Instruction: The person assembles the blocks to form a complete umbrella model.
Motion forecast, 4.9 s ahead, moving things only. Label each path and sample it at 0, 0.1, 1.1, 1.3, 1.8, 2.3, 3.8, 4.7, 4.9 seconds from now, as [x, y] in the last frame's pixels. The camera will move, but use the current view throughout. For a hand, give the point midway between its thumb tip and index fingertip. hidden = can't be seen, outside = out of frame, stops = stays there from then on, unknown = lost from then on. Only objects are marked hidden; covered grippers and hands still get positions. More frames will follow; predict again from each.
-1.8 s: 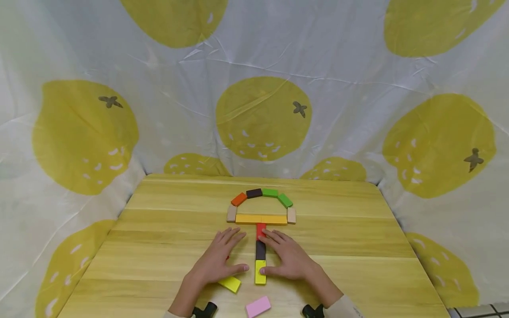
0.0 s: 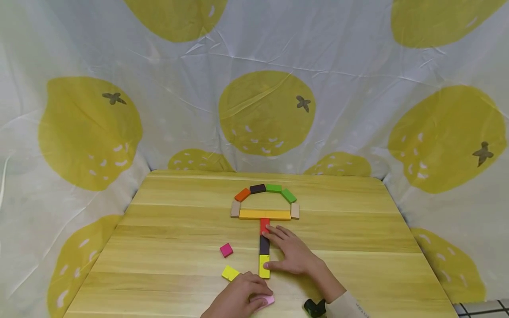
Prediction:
light pink rectangular block: [264, 301] [262, 300] [255, 291] stops
left hand: [266, 301] [264, 300] [255, 290] [254, 289] [253, 290] [254, 290] [254, 290] [238, 276] [232, 276]

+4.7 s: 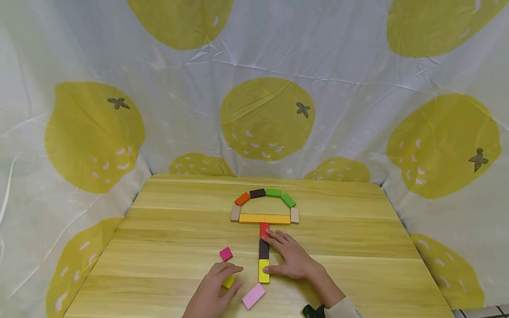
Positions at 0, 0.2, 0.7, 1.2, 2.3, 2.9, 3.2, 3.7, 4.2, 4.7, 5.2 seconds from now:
yellow rectangular block: [227, 281] [227, 281] [225, 278] [224, 277] [230, 287] [233, 290] [234, 291] stops
left hand: [238, 279] [232, 280] [228, 282] [224, 281] [233, 292] [237, 295] [241, 297] [242, 303] stops

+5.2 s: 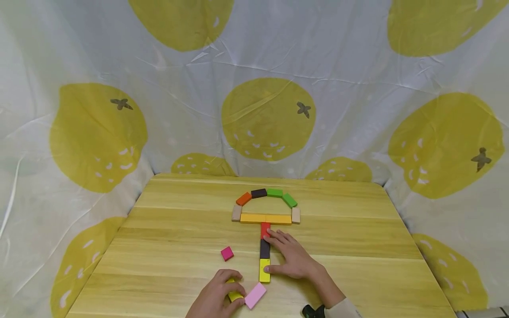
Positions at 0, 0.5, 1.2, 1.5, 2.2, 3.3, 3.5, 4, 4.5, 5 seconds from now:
small magenta square block: [227, 254] [227, 254] [227, 254] [227, 254] [227, 254] [227, 255] [227, 260] [230, 267] [229, 270] [228, 271]
left hand: [241, 303] [241, 302] [242, 303] [242, 302] [236, 281] [223, 257] [222, 262] [224, 267] [225, 271] [223, 273]

